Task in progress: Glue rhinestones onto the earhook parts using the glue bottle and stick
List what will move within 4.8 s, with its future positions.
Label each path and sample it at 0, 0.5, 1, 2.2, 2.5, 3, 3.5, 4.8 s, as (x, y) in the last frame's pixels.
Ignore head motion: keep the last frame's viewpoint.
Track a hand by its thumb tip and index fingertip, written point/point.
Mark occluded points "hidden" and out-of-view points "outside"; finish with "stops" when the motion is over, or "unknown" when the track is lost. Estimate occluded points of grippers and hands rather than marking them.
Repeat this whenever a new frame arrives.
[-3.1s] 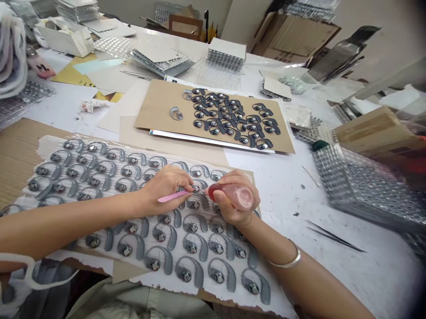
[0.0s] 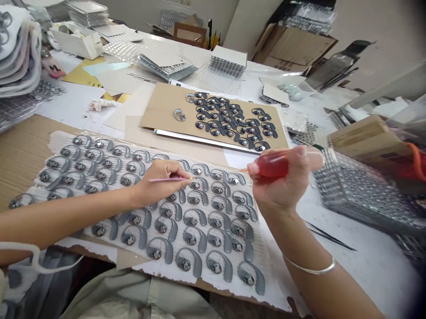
red glue squeeze bottle: (283, 163) (232, 202) (222, 199) (223, 202) (223, 202) (226, 201) (231, 204) (228, 209)
pink applicator stick: (167, 180) (171, 230) (172, 236) (171, 235) (171, 236) (172, 228) (171, 218) (170, 212)
left hand: (191, 183)/(188, 184) (192, 208)/(181, 215) (192, 214)/(180, 221) (190, 211)/(179, 218) (189, 210)/(179, 218) (191, 207)/(187, 213) (190, 205)/(188, 208) (190, 204)/(186, 208)
right hand: (291, 152)/(270, 161) (214, 198)/(219, 191) (206, 197)/(212, 191) (207, 198)/(212, 192) (208, 198)/(212, 192) (209, 197)/(214, 192) (216, 199)/(220, 194) (211, 203)/(217, 198)

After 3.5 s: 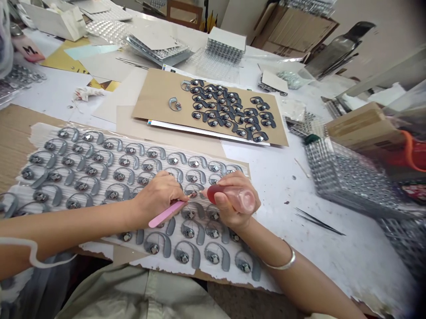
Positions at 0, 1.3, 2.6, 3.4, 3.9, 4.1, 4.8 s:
red glue squeeze bottle: (231, 198) (227, 203) (225, 208) (222, 207) (238, 194) (291, 169) (231, 229)
pink applicator stick: (168, 213) (168, 207) (168, 202) (167, 200) (167, 201) (168, 198) (166, 261)
left hand: (188, 199)/(185, 202) (188, 198)/(184, 202) (187, 200)/(186, 200) (186, 200)/(187, 201) (187, 199)/(186, 201) (186, 195)/(185, 198) (185, 232)/(180, 237)
right hand: (215, 193)/(220, 187) (210, 196)/(216, 192) (209, 201)/(213, 196) (206, 203)/(210, 195) (234, 187)/(232, 186) (304, 154)/(275, 165) (211, 223)/(219, 213)

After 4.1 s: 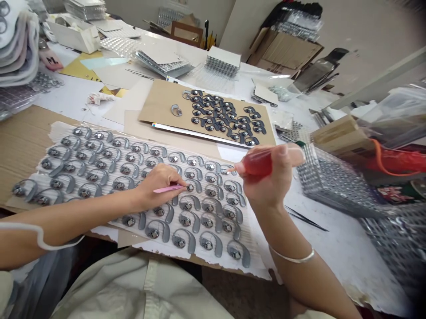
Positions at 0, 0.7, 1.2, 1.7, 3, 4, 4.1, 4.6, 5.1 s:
red glue squeeze bottle: (268, 160) (222, 208) (210, 207) (210, 206) (213, 208) (215, 211) (216, 212) (217, 215) (217, 217)
pink applicator stick: (169, 189) (167, 241) (168, 246) (167, 244) (166, 242) (164, 236) (164, 234) (162, 227) (162, 222)
left hand: (185, 187)/(184, 189) (184, 217)/(179, 223) (184, 216)/(174, 227) (183, 217)/(174, 228) (183, 216)/(180, 221) (183, 214)/(179, 219) (183, 213)/(179, 219) (183, 214)/(180, 216) (182, 215)/(180, 215)
right hand: (276, 148)/(258, 159) (206, 204)/(212, 196) (195, 204)/(200, 197) (195, 203)/(201, 197) (200, 203)/(205, 199) (199, 207)/(205, 201) (200, 207)/(206, 202) (200, 209)/(206, 205) (201, 211)/(206, 206)

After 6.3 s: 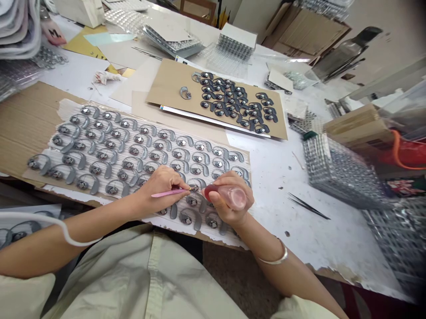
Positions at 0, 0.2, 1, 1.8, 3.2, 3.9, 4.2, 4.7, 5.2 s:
red glue squeeze bottle: (226, 196) (228, 195) (224, 194) (233, 186) (230, 221) (222, 215) (221, 215) (223, 215) (224, 217)
pink applicator stick: (168, 193) (169, 193) (169, 191) (170, 191) (166, 241) stops
left hand: (191, 192)/(188, 194) (191, 192)/(188, 195) (191, 190)/(188, 194) (191, 189)/(188, 192) (185, 215)/(187, 218) stops
right hand: (210, 191)/(216, 186) (213, 191)/(218, 187) (208, 191)/(214, 185) (232, 180)/(231, 177) (222, 213)/(225, 207) (211, 205)/(217, 201) (211, 206)/(216, 202) (214, 207)/(219, 203) (214, 207)/(219, 204)

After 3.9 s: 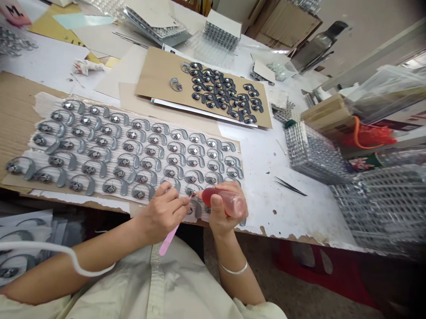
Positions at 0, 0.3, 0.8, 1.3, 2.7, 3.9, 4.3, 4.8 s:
red glue squeeze bottle: (222, 201) (222, 202) (224, 201) (225, 203) (228, 205) (228, 210) stops
pink applicator stick: (172, 233) (171, 233) (171, 233) (171, 234) (170, 230) (165, 209) (164, 204) (164, 202)
left hand: (187, 206)/(187, 210) (187, 207)/(187, 210) (188, 206)/(188, 211) (188, 207)/(187, 210) (188, 204)/(189, 211) (187, 199)/(185, 201) stops
right hand: (212, 194)/(217, 189) (211, 195)/(216, 190) (215, 195)/(219, 191) (215, 195)/(219, 192) (218, 196)/(223, 193) (218, 201)/(222, 199) (215, 201)/(220, 199) (213, 203)/(218, 200)

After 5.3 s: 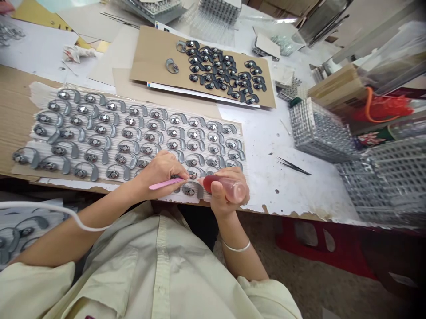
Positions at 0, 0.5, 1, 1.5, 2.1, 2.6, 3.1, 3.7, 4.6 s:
red glue squeeze bottle: (224, 188) (225, 187) (223, 186) (271, 186) (281, 174) (282, 170) (225, 173) (213, 177) (214, 179)
pink applicator stick: (167, 183) (168, 182) (168, 182) (158, 188) (144, 216) (160, 219) stops
left hand: (189, 180)/(187, 181) (190, 180)/(187, 182) (190, 180)/(187, 182) (182, 179)/(182, 179) (165, 196)/(170, 200) (178, 195)/(181, 198) stops
right hand: (212, 182)/(217, 177) (213, 182)/(218, 177) (211, 181)/(216, 176) (285, 179)/(268, 175) (297, 161)/(281, 169) (299, 165)/(271, 159) (220, 170)/(220, 163) (208, 174)/(206, 168) (208, 176)/(207, 170)

